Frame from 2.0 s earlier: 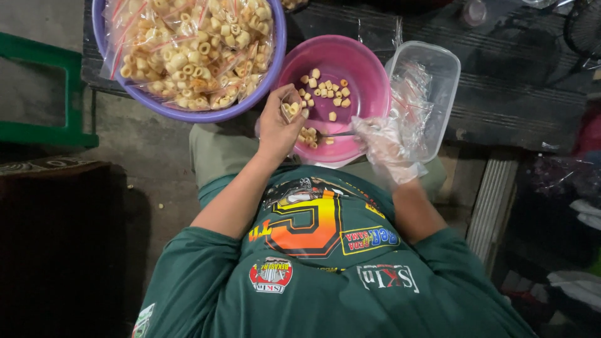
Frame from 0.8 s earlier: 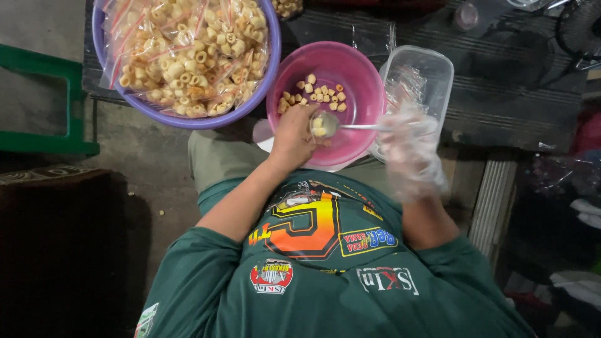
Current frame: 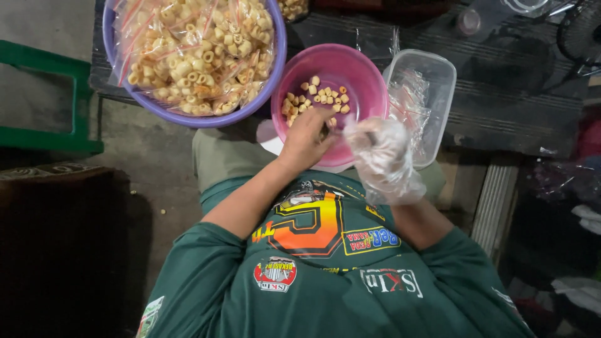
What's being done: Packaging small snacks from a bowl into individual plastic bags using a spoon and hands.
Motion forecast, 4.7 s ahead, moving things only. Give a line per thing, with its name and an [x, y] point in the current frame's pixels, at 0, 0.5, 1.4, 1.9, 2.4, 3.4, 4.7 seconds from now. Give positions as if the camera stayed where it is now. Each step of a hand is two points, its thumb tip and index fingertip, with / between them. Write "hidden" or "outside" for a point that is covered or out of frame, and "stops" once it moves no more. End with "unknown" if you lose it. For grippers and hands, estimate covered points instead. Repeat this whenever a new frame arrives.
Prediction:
metal spoon: [340, 132] [363, 114] [348, 143] [370, 128] [357, 133] [340, 142] [343, 128]
small clear zip bag: [324, 131] [315, 127] [302, 119] [309, 122] [319, 129] [302, 115] [321, 126]
left hand: [333, 139]/[335, 112] [326, 133]/[314, 103] [317, 123]/[300, 96] [321, 130]/[308, 103] [329, 138]/[321, 108] [317, 123]/[302, 94] [325, 130]/[323, 107]
right hand: [354, 130]/[349, 140] [381, 149]/[376, 156] [375, 125]/[369, 132] [414, 117]/[407, 120] [393, 127]/[397, 137] [366, 126]/[361, 139] [376, 118]/[370, 127]

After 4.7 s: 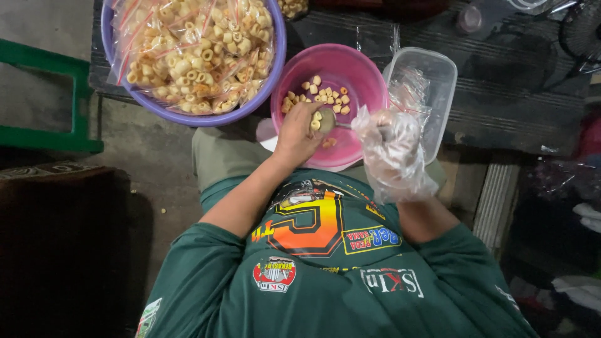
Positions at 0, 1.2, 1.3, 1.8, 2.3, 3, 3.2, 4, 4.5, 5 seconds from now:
metal spoon: [342, 125] [362, 131] [358, 135] [328, 100] stops
small clear zip bag: [320, 123] [306, 127] [305, 127] [318, 128] [327, 129] [327, 139] [328, 138] [331, 135] [327, 128] [217, 48]
left hand: [324, 127]/[323, 104] [309, 117]/[299, 89] [309, 116]/[298, 88] [325, 132]/[320, 86] [336, 145]/[336, 118] [334, 133]/[336, 121] [330, 126]/[334, 124] [336, 133]/[336, 129] [316, 116]/[317, 116] [233, 62]/[227, 47]
right hand: [376, 115]/[370, 124] [371, 115]/[375, 131] [370, 124]/[373, 138] [354, 127]/[357, 121] [343, 130]/[340, 120] [333, 126]/[335, 121] [335, 121]/[335, 120] [337, 129]/[337, 130] [350, 116]/[344, 117] [361, 117]/[353, 130]

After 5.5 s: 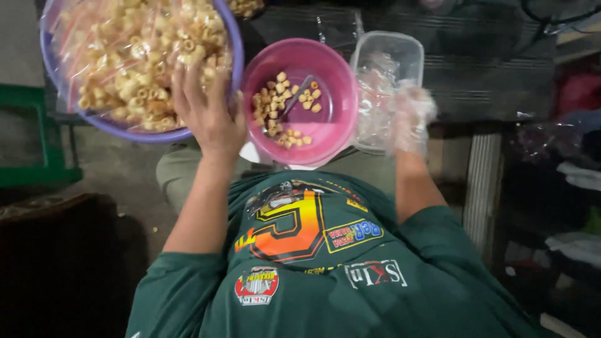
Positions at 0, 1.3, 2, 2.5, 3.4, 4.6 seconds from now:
small clear zip bag: hidden [373, 85] [379, 90] [321, 132] [302, 123] [296, 131]
left hand: [233, 86]/[228, 73] [299, 130]/[298, 116] [299, 132]/[298, 118] [314, 138]/[312, 133] [308, 133]/[313, 131] [297, 140]/[294, 133]
right hand: [406, 84]/[404, 84] [372, 103]/[378, 93] [392, 92]/[391, 94] [323, 133]/[320, 125] [313, 118]/[316, 124] [301, 135]/[301, 122]

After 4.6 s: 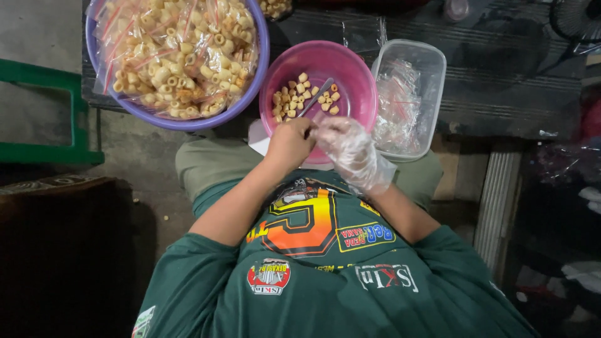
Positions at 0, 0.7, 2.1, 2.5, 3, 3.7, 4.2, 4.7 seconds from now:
metal spoon: [315, 99] [315, 99] [315, 99] [308, 105] [313, 109] [321, 107] [342, 132] [330, 124]
small clear zip bag: [315, 130] [314, 133] [299, 120] [286, 118] [283, 112] stops
left hand: [314, 138]/[312, 132] [309, 135]/[311, 123] [313, 129]/[298, 110] [304, 125]/[286, 104] [301, 120]/[281, 97] [303, 120]/[279, 90] [308, 121]/[288, 93] [305, 118]/[285, 92]
right hand: [320, 133]/[321, 121] [306, 139]/[305, 137] [334, 119]/[332, 127] [301, 101]/[298, 102] [327, 103]/[323, 104] [331, 121]/[327, 120] [348, 127]/[343, 126] [335, 122]/[335, 116]

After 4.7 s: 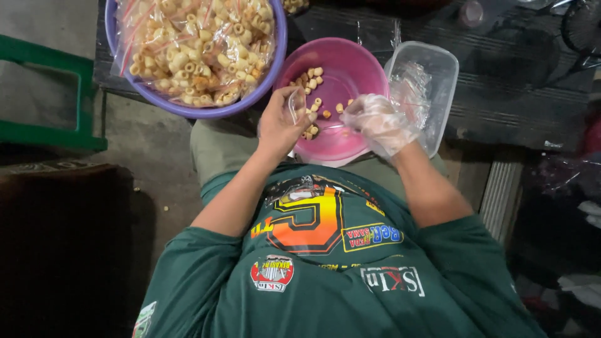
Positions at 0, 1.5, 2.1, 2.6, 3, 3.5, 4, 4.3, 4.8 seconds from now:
metal spoon: [336, 123] [331, 119] [366, 100] [369, 103] [347, 111] [362, 101] [337, 112] [340, 121] [332, 135]
small clear zip bag: [296, 107] [291, 106] [300, 108] [318, 113] [318, 117] [315, 107] [306, 105] [300, 107] [301, 109]
left hand: [314, 114]/[295, 87] [313, 116]/[293, 84] [313, 117]/[298, 92] [320, 134]/[309, 99] [329, 127]/[316, 94] [322, 114]/[314, 90] [326, 119]/[308, 82] [319, 116]/[304, 89] [319, 117]/[301, 87]
right hand: [342, 121]/[342, 115] [345, 98]/[339, 109] [419, 74]/[400, 83] [402, 80]/[388, 86] [362, 99]/[359, 105] [399, 95]/[397, 104] [344, 117]/[342, 122] [351, 110]/[349, 119] [348, 117]/[347, 125]

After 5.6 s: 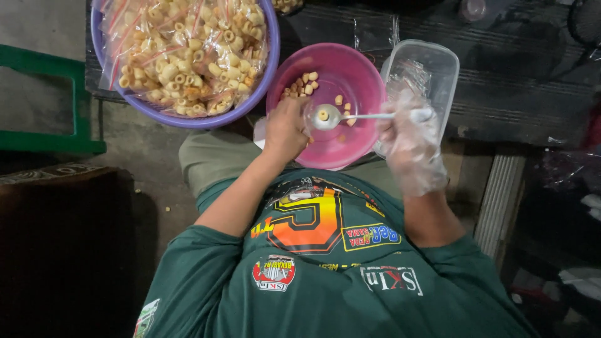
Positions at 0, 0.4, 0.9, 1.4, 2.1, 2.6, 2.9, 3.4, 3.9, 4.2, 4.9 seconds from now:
metal spoon: [364, 116] [365, 110] [328, 126] [341, 132] [364, 123] [348, 130] [367, 117] [353, 130] [332, 146] [336, 143] [367, 125]
small clear zip bag: [316, 117] [305, 115] [289, 112] [290, 111] [303, 114] [318, 125] [308, 119] [291, 114] [291, 115] [290, 113] [320, 125]
left hand: [316, 136]/[306, 102] [312, 121]/[300, 93] [304, 117]/[285, 87] [307, 116]/[288, 86] [315, 117]/[301, 94] [310, 136]/[318, 108] [317, 128]/[308, 99] [308, 124]/[290, 91] [309, 120]/[291, 91] [309, 118]/[289, 89] [317, 136]/[315, 104]
right hand: [395, 103]/[398, 104] [390, 105]/[388, 107] [340, 123]/[339, 123] [367, 113]/[361, 120] [408, 109]/[398, 113] [375, 125]/[382, 135] [407, 116]/[397, 125] [369, 126]/[363, 132] [357, 136]/[358, 140] [364, 126]/[358, 134] [404, 114]/[405, 116]

